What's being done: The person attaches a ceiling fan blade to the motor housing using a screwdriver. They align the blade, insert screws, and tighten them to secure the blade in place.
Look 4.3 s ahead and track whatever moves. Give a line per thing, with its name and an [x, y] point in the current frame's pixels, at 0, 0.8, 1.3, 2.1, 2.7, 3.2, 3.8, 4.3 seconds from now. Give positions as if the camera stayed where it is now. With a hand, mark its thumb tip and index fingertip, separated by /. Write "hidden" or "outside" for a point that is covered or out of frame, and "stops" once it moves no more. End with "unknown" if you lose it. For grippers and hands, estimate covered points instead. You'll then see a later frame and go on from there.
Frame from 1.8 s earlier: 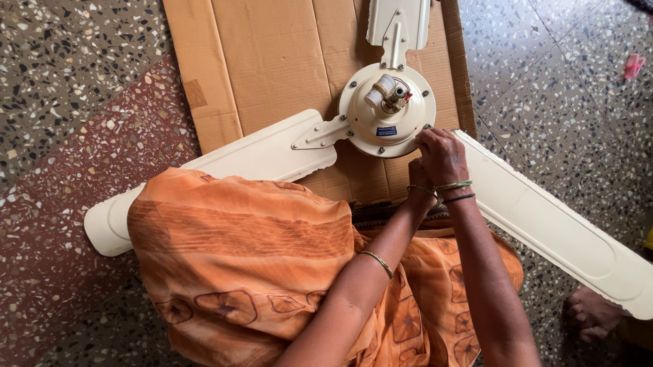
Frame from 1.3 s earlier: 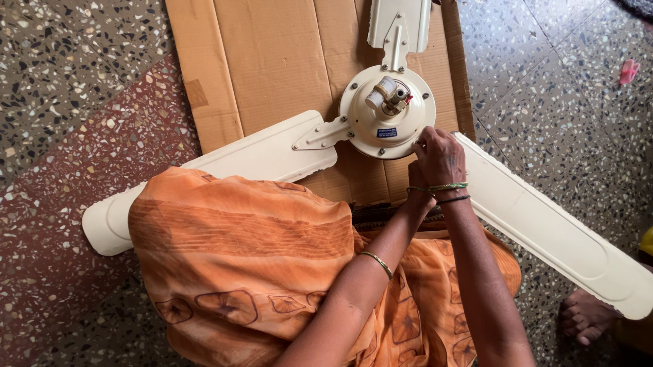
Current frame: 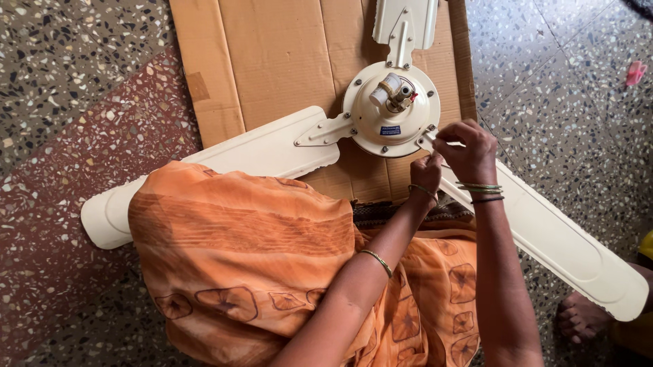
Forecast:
right hand: [437, 140]/[440, 135] [424, 127]/[431, 121] [429, 121]/[431, 119] [425, 144]/[423, 140] [420, 142]/[423, 141] [423, 144]/[425, 141] [420, 142]/[425, 141] [413, 145]/[431, 143]

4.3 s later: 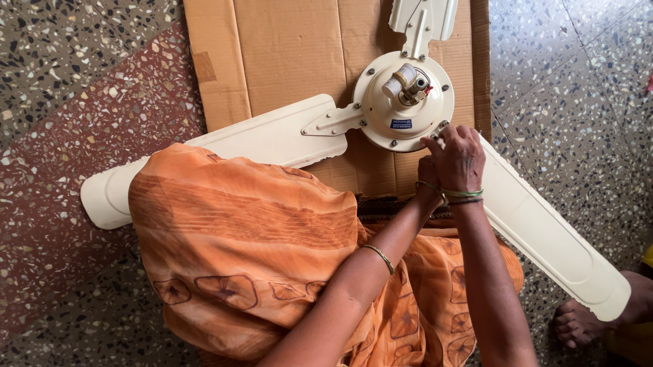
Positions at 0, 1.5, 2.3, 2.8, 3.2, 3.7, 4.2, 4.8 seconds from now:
cream ceiling fan blade: [539, 224] [534, 224] [531, 223] [529, 222] [530, 221] [528, 220] [525, 220] [521, 217]
right hand: [424, 139]/[443, 138] [425, 140]/[439, 136] [446, 127]/[445, 121] [452, 119]/[456, 123] [441, 127]/[452, 129] [441, 124]/[446, 120] [428, 138]/[431, 135] [419, 135]/[431, 134]

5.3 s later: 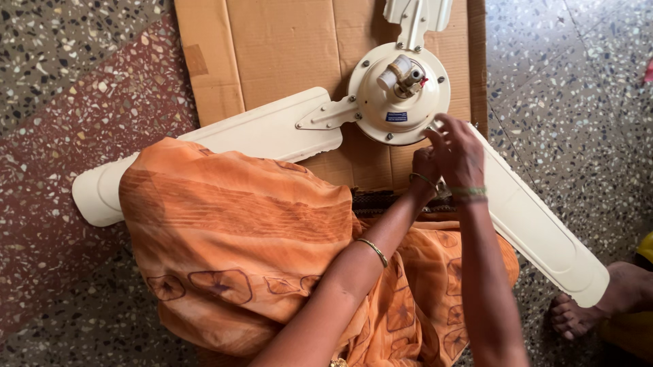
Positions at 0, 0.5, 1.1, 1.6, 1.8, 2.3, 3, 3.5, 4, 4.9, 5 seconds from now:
cream ceiling fan blade: [527, 211] [521, 218] [516, 228] [507, 223] [505, 222] [503, 219] [513, 215] [513, 220] [511, 218] [507, 226] [508, 225]
black-handled screwdriver: hidden hidden hidden [410, 205] [409, 226] [478, 267] [535, 108] [514, 113] [500, 113] [491, 119] [495, 117]
small metal screw: [436, 121] [436, 121] [436, 121] [436, 121] [436, 121] [436, 121] [436, 121] [446, 124] [446, 126] stops
left hand: [445, 143]/[450, 144] [440, 133]/[433, 152] [431, 141]/[421, 159] [423, 138]/[423, 153] [424, 138]/[424, 151] [424, 139]/[426, 152] [431, 145]/[425, 163] [433, 153]/[422, 170] [431, 155]/[428, 171] [429, 160]/[425, 177] [429, 158]/[424, 177]
right hand: [432, 129]/[438, 123] [413, 217]/[416, 203] [400, 189]/[399, 193] [386, 215]/[407, 203] [392, 236]/[411, 225] [466, 266]/[478, 257] [516, 109]/[570, 86] [496, 118]/[540, 94] [482, 120]/[522, 93] [471, 121]/[509, 96] [475, 121]/[514, 96]

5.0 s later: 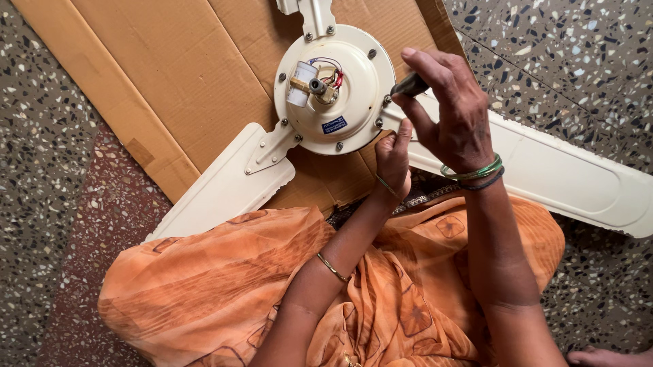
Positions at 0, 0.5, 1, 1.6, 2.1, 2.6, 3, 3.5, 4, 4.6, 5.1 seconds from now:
black-handled screwdriver: [409, 87] [412, 82] [418, 77] [405, 107] [402, 105] [408, 103] [403, 100] [408, 103] stops
left hand: [404, 121]/[407, 145] [403, 123]/[408, 140] [403, 121]/[398, 147] [405, 126]/[418, 132] [406, 126]/[417, 137] [405, 128]/[416, 128] [406, 129]/[418, 131] [406, 131]/[416, 130] [406, 127]/[418, 130] [407, 125]/[417, 132] [405, 129]/[418, 135]
right hand: [395, 96]/[413, 56] [384, 87]/[417, 49] [400, 82]/[423, 47] [395, 120]/[399, 75] [394, 114]/[397, 71] [386, 111]/[411, 75] [386, 108]/[397, 61] [386, 110]/[409, 77] [392, 112]/[407, 73] [395, 114]/[403, 70] [396, 115]/[404, 68]

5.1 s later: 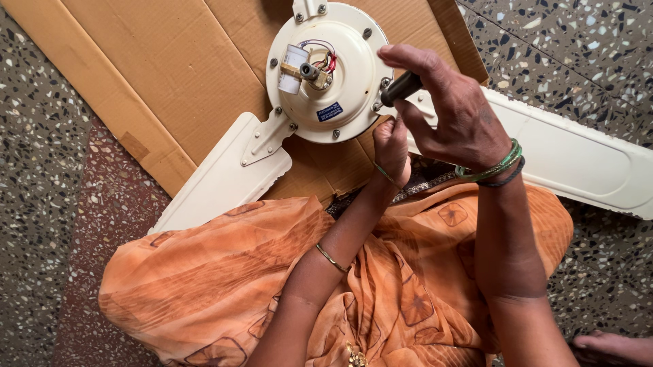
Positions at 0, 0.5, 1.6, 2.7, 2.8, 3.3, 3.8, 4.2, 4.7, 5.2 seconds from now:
cream ceiling fan blade: [536, 147] [535, 146] [535, 147] [540, 146] [538, 142] [529, 131] [528, 130] [532, 134] [549, 144] [546, 138]
black-handled screwdriver: [398, 90] [396, 90] [419, 88] [412, 98] [403, 102] [393, 110] [391, 107] [407, 94] [411, 98] [399, 101]
left hand: [403, 112]/[416, 118] [407, 114]/[417, 111] [406, 111]/[417, 114] [411, 108]/[421, 114] [412, 113]/[422, 114] [411, 115]/[417, 113] [409, 115]/[411, 105] [412, 106]/[417, 116] [409, 102]/[418, 111] [409, 106]/[422, 106]
right hand: [388, 100]/[392, 49] [384, 101]/[386, 55] [409, 89]/[421, 61] [398, 98]/[399, 89] [390, 103]/[389, 93] [381, 113]/[377, 99] [378, 116]/[383, 98] [380, 95]/[397, 83] [394, 103]/[411, 86] [380, 109]/[401, 88]

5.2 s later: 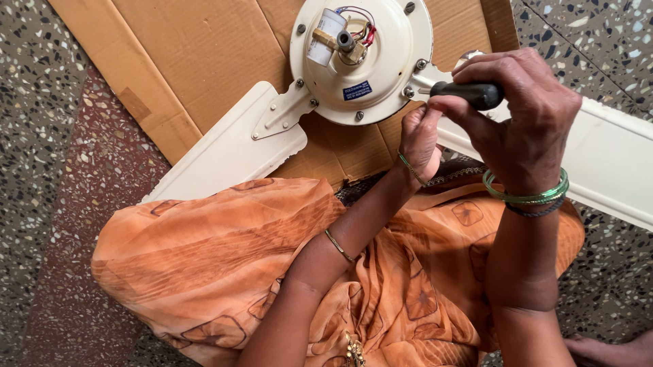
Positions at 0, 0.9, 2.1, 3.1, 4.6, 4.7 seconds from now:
cream ceiling fan blade: [576, 153] [568, 142] [562, 169] [590, 158] [632, 167] [632, 167]
black-handled screwdriver: [459, 95] [440, 90] [459, 175] [457, 163] stops
small metal screw: [408, 92] [407, 87] [396, 102] stops
left hand: [439, 100]/[451, 102] [437, 120]/[446, 93] [438, 85]/[426, 119] [426, 76]/[439, 84] [359, 146]/[359, 131] [362, 143]/[362, 135]
right hand: [436, 100]/[466, 81] [414, 99]/[442, 77] [446, 165]/[503, 84] [518, 129]/[504, 130] [516, 134]/[504, 141] [516, 134]/[506, 141]

